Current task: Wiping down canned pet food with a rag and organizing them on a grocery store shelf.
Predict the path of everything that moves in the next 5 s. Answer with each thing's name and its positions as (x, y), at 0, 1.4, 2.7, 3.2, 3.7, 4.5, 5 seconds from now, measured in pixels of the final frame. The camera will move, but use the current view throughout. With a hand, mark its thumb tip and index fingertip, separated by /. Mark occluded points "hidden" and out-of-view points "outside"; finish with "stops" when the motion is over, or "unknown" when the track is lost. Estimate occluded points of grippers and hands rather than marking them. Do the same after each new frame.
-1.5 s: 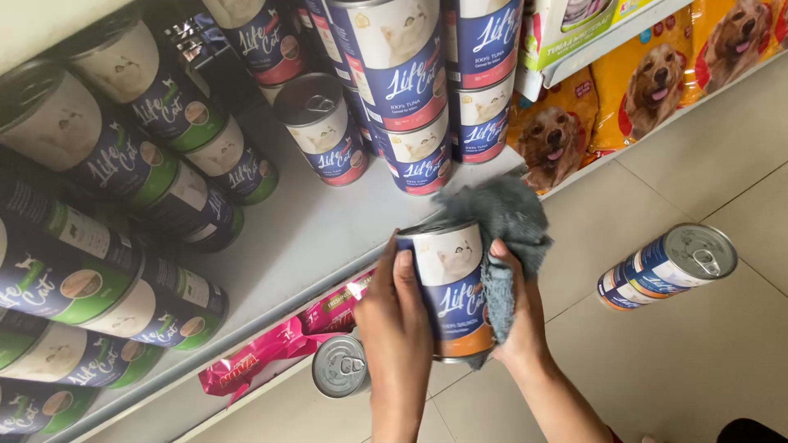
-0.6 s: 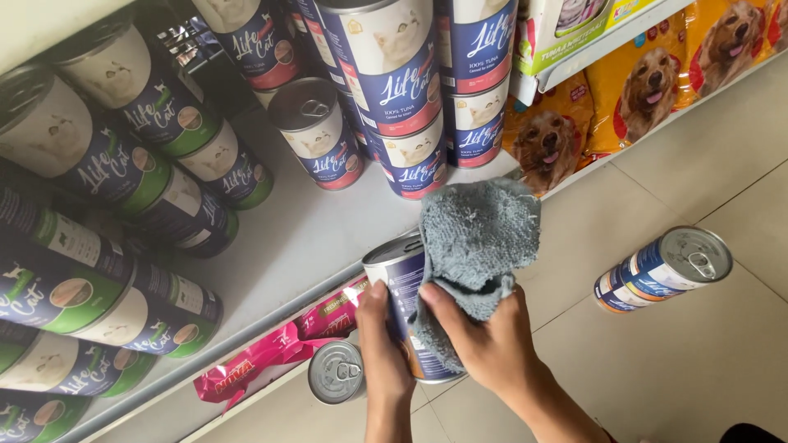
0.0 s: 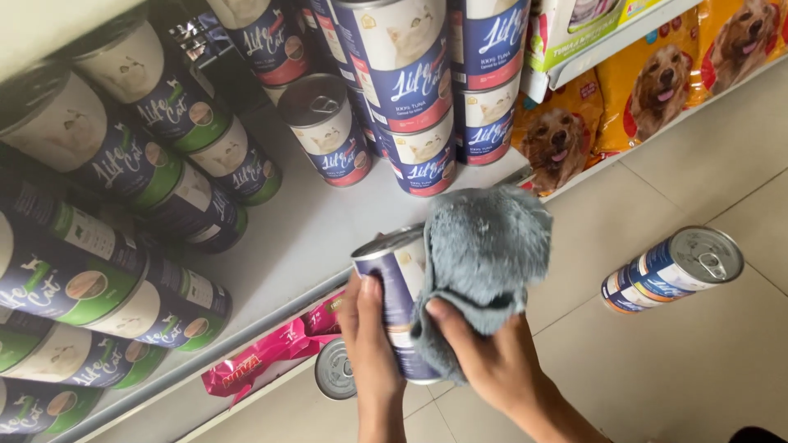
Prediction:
gray-blue rag: (483, 256) (480, 258) (465, 281) (529, 264) (488, 292) (531, 312) (507, 281)
blue and orange salmon cat food can: (400, 305) (426, 322) (377, 286) (456, 292) (378, 243) (398, 261) (307, 185)
left hand: (369, 282)/(376, 253) (448, 329)/(417, 273) (402, 313)/(326, 261) (456, 320)/(411, 250) (349, 228)/(391, 211) (372, 249)/(382, 235) (345, 187)/(285, 149)
right hand: (438, 308)/(434, 290) (463, 287)/(450, 249) (480, 298)/(442, 285) (531, 269)/(500, 246) (466, 328)/(464, 317) (465, 325)/(472, 282) (470, 313)/(479, 293)

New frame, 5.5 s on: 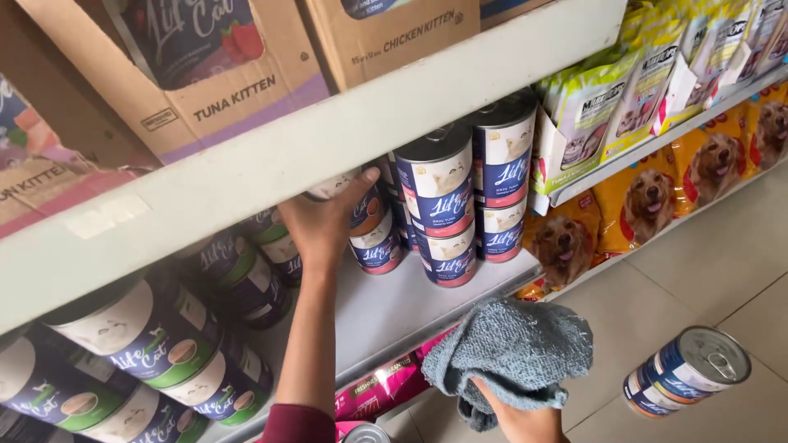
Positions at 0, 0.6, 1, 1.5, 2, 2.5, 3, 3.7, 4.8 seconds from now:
gray-blue rag: (511, 354) (506, 354) (496, 360) (490, 360) (495, 355) (493, 354) (529, 337) (508, 327) (509, 329)
blue and green cat food can: (366, 436) (366, 436) (366, 436) (366, 436) (366, 436) (366, 436) (366, 436) (378, 437) (411, 422)
left hand: (373, 173)/(338, 163) (381, 202)/(337, 175) (381, 203)/(337, 179) (388, 219)/(332, 184) (388, 234)/(342, 197) (388, 230)/(337, 195) (409, 323)/(386, 290) outside/(374, 400) (429, 435)/(399, 366)
right hand: (477, 380)/(486, 356) (473, 385)/(485, 362) (463, 389)/(476, 364) (457, 386)/(468, 362) (462, 381)/(475, 359) (461, 380)/(471, 360) (494, 358)/(506, 340) (477, 346)/(484, 330) (486, 341)/(492, 320)

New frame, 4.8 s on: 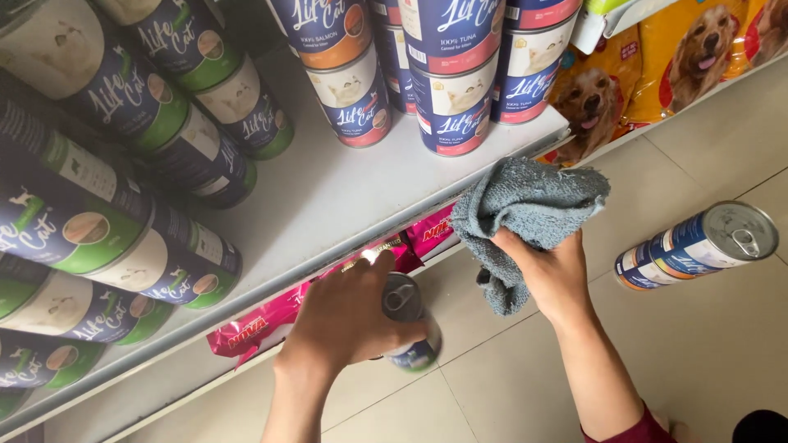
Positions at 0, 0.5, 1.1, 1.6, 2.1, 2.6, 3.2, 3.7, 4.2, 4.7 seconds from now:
gray-blue rag: (527, 215) (523, 212) (444, 260) (450, 257) (443, 258) (498, 233) (768, 185) (708, 210) (605, 184) (537, 199)
blue and orange salmon cat food can: (719, 241) (719, 241) (719, 241) (719, 241) (719, 241) (719, 241) (731, 205) (690, 225) (595, 222) (576, 224)
blue and green cat food can: (404, 320) (370, 320) (372, 315) (374, 322) (371, 327) (356, 334) stops
left hand: (423, 335)/(389, 262) (379, 342)/(352, 264) (383, 338)/(351, 264) (382, 350)/(361, 275) (375, 352)/(360, 282) (479, 291)/(462, 244) (664, 264)/(661, 199) (703, 238)/(683, 196) (605, 243)/(578, 205) (508, 261)/(490, 225)
right hand: (496, 230)/(506, 206) (491, 227)/(498, 204) (436, 301)/(431, 268) (443, 290)/(442, 255) (438, 293)/(438, 260) (486, 270)/(488, 243) (746, 190)/(780, 183) (712, 198)/(717, 198) (601, 205)/(594, 194) (541, 233)/(533, 222)

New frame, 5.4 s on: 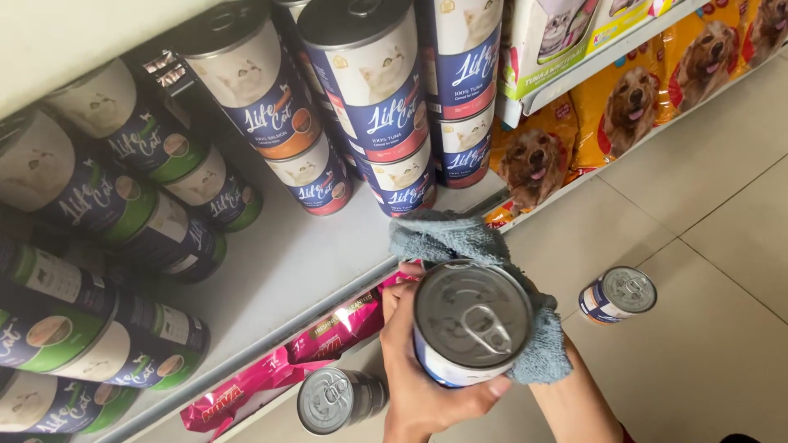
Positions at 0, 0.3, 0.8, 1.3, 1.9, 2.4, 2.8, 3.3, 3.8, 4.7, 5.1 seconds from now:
gray-blue rag: (480, 252) (500, 305) (490, 302) (480, 299) (465, 320) (473, 296) (322, 365) (307, 347) stops
blue and orange salmon cat food can: (256, 86) (256, 86) (256, 86) (256, 86) (256, 86) (256, 86) (256, 86) (262, 143) (275, 148) (332, 233) (329, 228)
blue and orange salmon cat food can: (468, 326) (421, 317) (405, 320) (430, 348) (383, 326) (343, 313) (94, 315) (77, 303) (25, 311) (220, 156) (237, 143)
left hand: (505, 377)/(458, 294) (427, 355)/(417, 331) (380, 324)/(389, 287) (459, 365)/(401, 274) (411, 321)/(358, 270) (353, 304)/(310, 266) (92, 318)/(33, 250) (133, 267)/(38, 256) (116, 264)/(13, 248) (238, 95)/(210, 76) (264, 96)/(232, 80)
right hand: (503, 333)/(494, 311) (509, 374)/(495, 343) (487, 303)/(447, 280) (468, 298)/(434, 290) (471, 288)/(450, 271) (456, 304)/(449, 289) (243, 347)/(250, 284) (183, 192)/(190, 82) (188, 166)/(198, 113) (298, 271)/(320, 216) (308, 278)/(322, 211)

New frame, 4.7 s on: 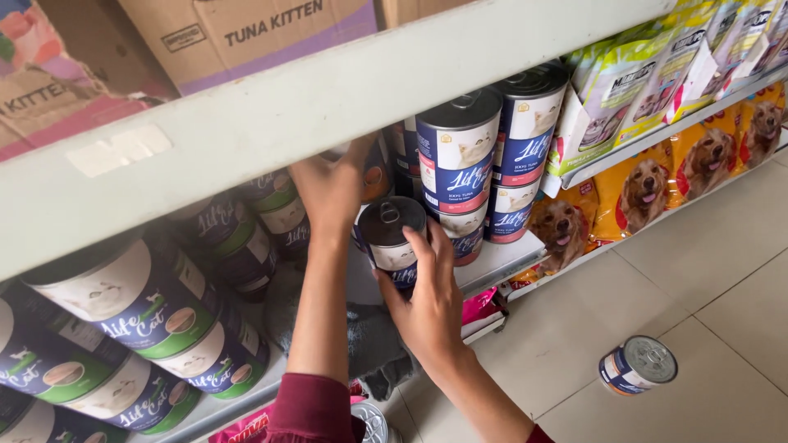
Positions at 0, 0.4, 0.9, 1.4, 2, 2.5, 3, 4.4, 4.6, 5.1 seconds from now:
gray-blue rag: (363, 338) (363, 338) (363, 338) (363, 338) (363, 338) (363, 338) (357, 336) (601, 319) (565, 324) (474, 359)
left hand: (366, 127)/(343, 110) (379, 130)/(353, 115) (373, 190)/(330, 173) (419, 281)/(373, 236) (402, 279)/(368, 235) (416, 269)/(341, 212) (378, 310)/(335, 258) (618, 354)/(595, 309) (590, 358)/(568, 313) (495, 367)/(483, 340)
right hand: (380, 271)/(414, 226) (386, 279)/(414, 223) (388, 283)/(420, 229) (412, 287)/(445, 228) (415, 290)/(435, 247) (414, 293)/(436, 247) (402, 358)/(400, 317) (608, 323)/(632, 301) (572, 332)/(593, 302) (480, 374)/(487, 335)

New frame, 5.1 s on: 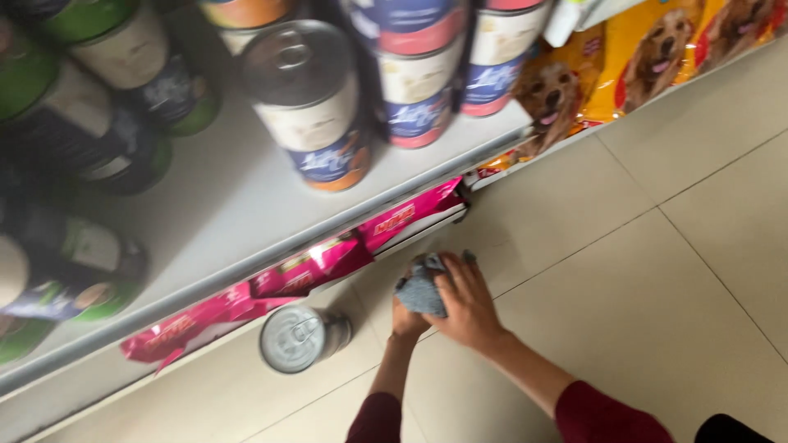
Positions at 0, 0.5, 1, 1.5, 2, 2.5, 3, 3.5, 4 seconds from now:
gray-blue rag: (422, 288) (421, 281) (412, 292) (442, 345) (540, 299) (494, 316) (476, 337) (510, 327) (480, 338)
blue and orange salmon cat food can: hidden (432, 266) (430, 286) (428, 317) (477, 346) (465, 348) (454, 331) (468, 344) (454, 317)
left hand: (446, 296)/(435, 268) (434, 286)/(415, 259) (435, 306)/(421, 275) (469, 378)/(436, 309) (498, 364)/(478, 306) (434, 307)/(455, 280) (435, 316)/(452, 295) (433, 302)/(451, 280) (432, 300)/(453, 289)
right hand: (427, 306)/(438, 265) (436, 302)/(437, 252) (421, 310)/(425, 256) (453, 348)/(447, 298) (560, 284)/(533, 265) (473, 304)/(483, 248) (469, 342)/(466, 295) (514, 294)/(520, 257) (474, 350)/(479, 305)

